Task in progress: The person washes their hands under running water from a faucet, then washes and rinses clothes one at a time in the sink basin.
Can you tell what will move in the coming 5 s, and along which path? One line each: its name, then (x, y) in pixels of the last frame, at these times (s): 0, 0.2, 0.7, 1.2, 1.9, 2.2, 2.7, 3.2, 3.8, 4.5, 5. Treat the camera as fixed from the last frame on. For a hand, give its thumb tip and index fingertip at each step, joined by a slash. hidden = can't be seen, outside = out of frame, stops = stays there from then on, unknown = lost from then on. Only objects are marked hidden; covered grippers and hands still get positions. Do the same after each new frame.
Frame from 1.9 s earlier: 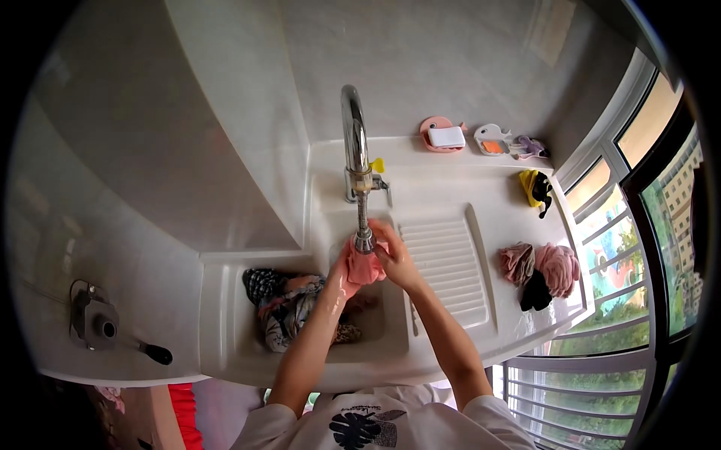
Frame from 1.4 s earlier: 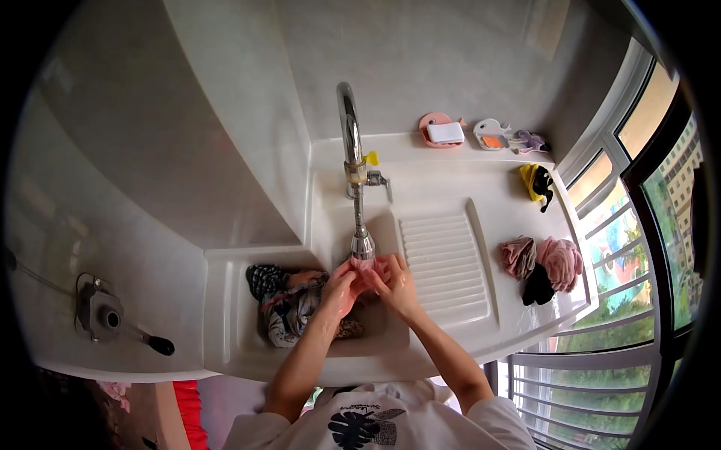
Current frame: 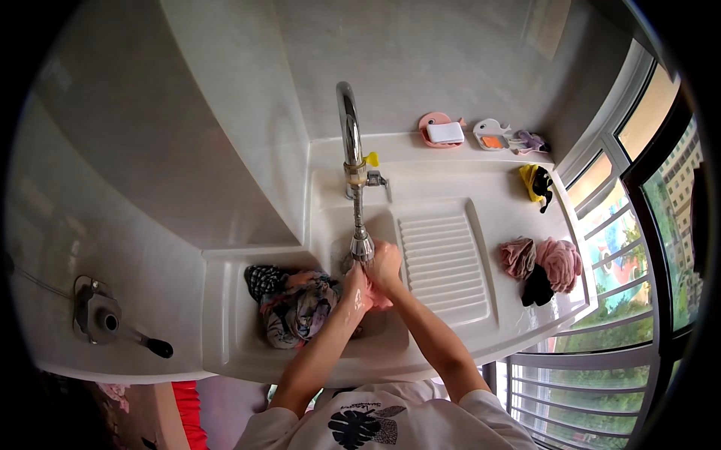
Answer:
small pink garment: (376, 295) (361, 270) (379, 293) (370, 270) (359, 264) (370, 286) (360, 274) (362, 275) (353, 266) (364, 275) (367, 276)
left hand: (358, 254)/(374, 257) (355, 255)/(369, 259) (357, 257)/(369, 258) (355, 268)/(365, 268) (353, 262)/(366, 261) (350, 256)/(366, 256) (348, 275)/(346, 246) (343, 267)/(350, 261) (335, 267)/(347, 269) (344, 270)/(349, 266) (352, 265)/(364, 269)
right hand: (358, 250)/(365, 255) (348, 267)/(355, 266) (367, 245)/(373, 243) (371, 250)/(362, 242) (346, 272)/(355, 271) (348, 260)/(358, 265) (372, 283)/(380, 270) (380, 263)/(373, 253) (338, 278)/(344, 275) (384, 237)/(388, 239) (396, 247)/(394, 248)

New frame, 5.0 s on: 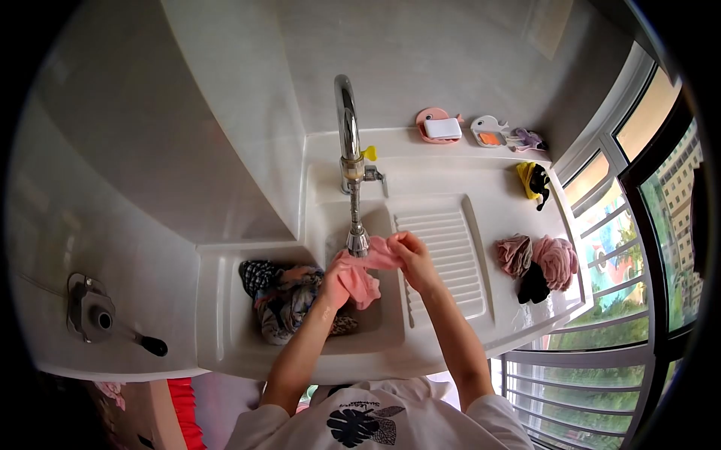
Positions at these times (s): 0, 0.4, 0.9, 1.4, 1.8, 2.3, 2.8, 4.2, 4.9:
small pink garment: (363, 272) (365, 281) (364, 266) (361, 272) (496, 246) (534, 252) stops
small light blue garment: hidden hidden hidden hidden hidden hidden hidden (331, 274) (340, 294)
left hand: (348, 261)/(360, 265) (364, 253)/(374, 249) (375, 243)/(371, 249) (360, 239)/(358, 254) (368, 261)/(369, 262) (347, 280)/(345, 281) (333, 279)/(334, 272) (312, 262)/(314, 261) (332, 286)/(327, 282)
right hand: (393, 242)/(391, 244) (368, 275)/(352, 266) (343, 275)/(344, 259) (350, 281)/(355, 282) (482, 254)/(501, 236) (392, 265)/(392, 260) (347, 299)/(343, 295) (339, 270)/(332, 270) (349, 297)/(352, 286)

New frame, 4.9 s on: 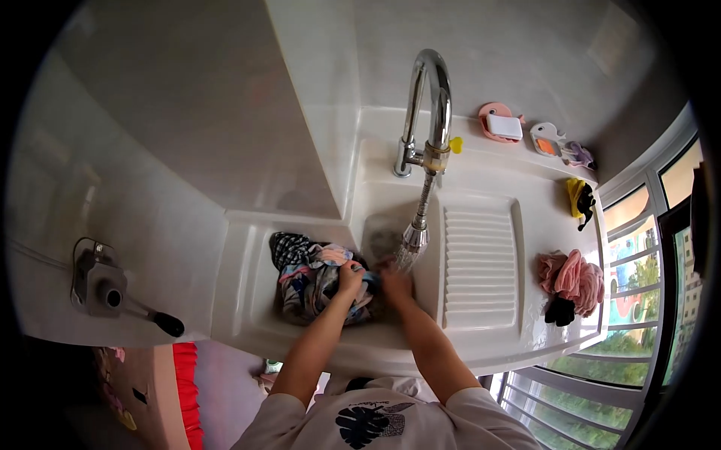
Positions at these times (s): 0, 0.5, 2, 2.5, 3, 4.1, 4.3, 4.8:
small light blue garment: (371, 279) (367, 276) (380, 259) (369, 259) (373, 262) (396, 275) (402, 279) (415, 266)
left hand: (364, 269)/(360, 264) (367, 272)/(366, 265) (363, 256)/(369, 251) (366, 274)/(362, 265) (365, 268)/(361, 263) (391, 243)/(401, 252) (403, 244)/(417, 247) (387, 265)/(392, 248)
right hand: (380, 284)/(384, 272) (386, 279)/(384, 270) (376, 259)/(380, 250) (383, 273)/(385, 268) (392, 265)/(391, 262) (380, 260)/(389, 261) (396, 237)/(405, 242) (415, 264)/(411, 249)

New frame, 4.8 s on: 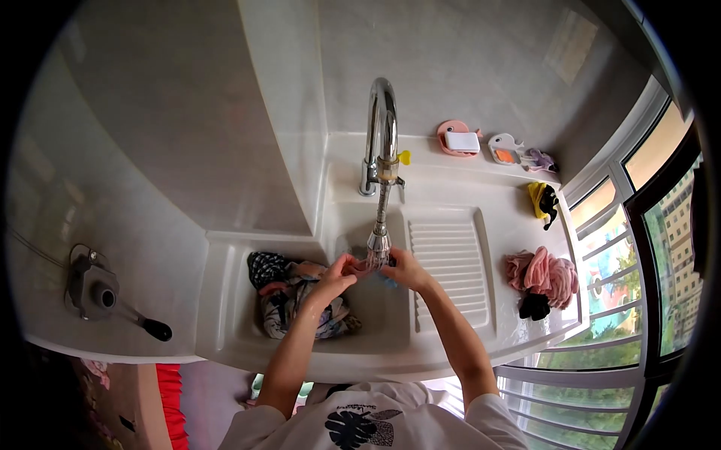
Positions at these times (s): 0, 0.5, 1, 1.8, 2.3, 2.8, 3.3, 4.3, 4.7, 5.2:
small light blue garment: (383, 273) (377, 285) (381, 278) (368, 278) (350, 278) (339, 281) (378, 277) (354, 273) (370, 284) (356, 267)
left hand: (357, 275)/(361, 259) (365, 264)/(371, 255) (348, 257)/(353, 250) (352, 261)/(358, 251) (354, 252)/(372, 255) (364, 255)/(374, 256) (368, 262)/(383, 264) (359, 254)/(374, 254) (371, 261)/(385, 265) (357, 253)/(371, 252)
right hand: (382, 270)/(377, 258) (389, 261)/(392, 254) (384, 261)/(385, 253) (378, 257)/(380, 252) (347, 287)/(351, 272) (345, 278)/(355, 276) (385, 242)/(394, 238) (358, 264)/(367, 255) (364, 257)/(370, 251) (359, 273)/(365, 258)

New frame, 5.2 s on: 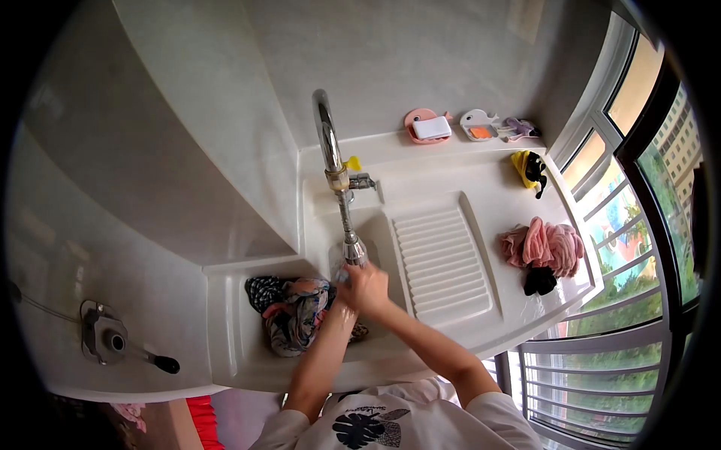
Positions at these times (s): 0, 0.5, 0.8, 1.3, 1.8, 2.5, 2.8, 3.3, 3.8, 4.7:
small light blue garment: (342, 277) (365, 288) (362, 281) (355, 283) (356, 280) (362, 290) (364, 286) (361, 269) hidden hidden
left hand: (343, 262)/(356, 259) (358, 257)/(371, 260) (354, 256)/(366, 258) (353, 249)/(352, 246) (339, 265)/(355, 264) (353, 262)/(366, 267) (354, 257)/(368, 259) (338, 255)/(354, 253) (348, 258)/(366, 258) (377, 293)/(363, 263)
right hand: (344, 282)/(347, 267) (354, 261)/(363, 256) (362, 249)/(369, 247) (362, 256)/(340, 270) (363, 250)/(361, 249) (351, 256)/(359, 250) (352, 253)/(357, 246) (379, 235)/(380, 242) (345, 271)/(355, 269) (369, 259)/(375, 260)

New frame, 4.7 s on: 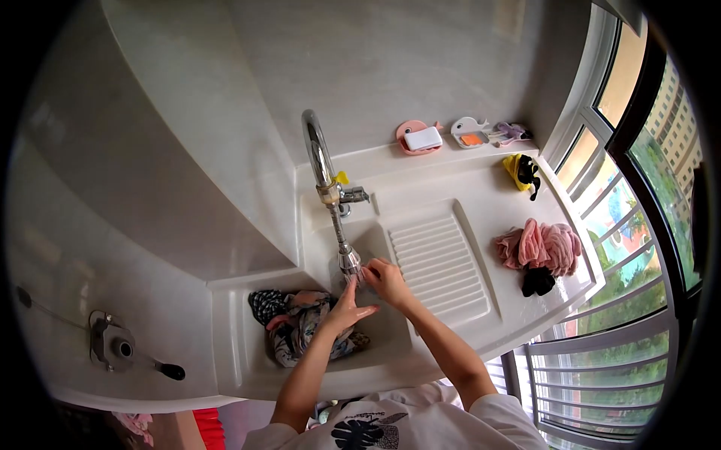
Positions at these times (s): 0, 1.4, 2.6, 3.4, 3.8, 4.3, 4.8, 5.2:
small light blue garment: hidden (365, 285) (512, 236) (536, 248) stops
multicolored floral garment: (297, 328) (297, 328) (309, 323) (287, 307) (271, 314) (260, 320) stops
leopard-print garment: (359, 341) (359, 341) (359, 341) (338, 343) (340, 302) (359, 299) (346, 335) (346, 335)
black garment: hidden hidden hidden (319, 319) (319, 319) (332, 324) (307, 292) (328, 278)
left hand: (374, 301)/(360, 273) (352, 287)/(373, 282) (345, 322)/(339, 318) (287, 332)/(282, 326) (315, 327)/(308, 319) (351, 347)/(349, 336) (325, 289)/(318, 284) (339, 291)/(335, 279)
right hand: (365, 269)/(371, 269) (358, 300)/(365, 298) (507, 245)/(524, 231) (346, 348)/(342, 333) (357, 306)/(365, 294) (371, 299)/(373, 292) (352, 322)/(348, 310) (372, 268)/(372, 260)

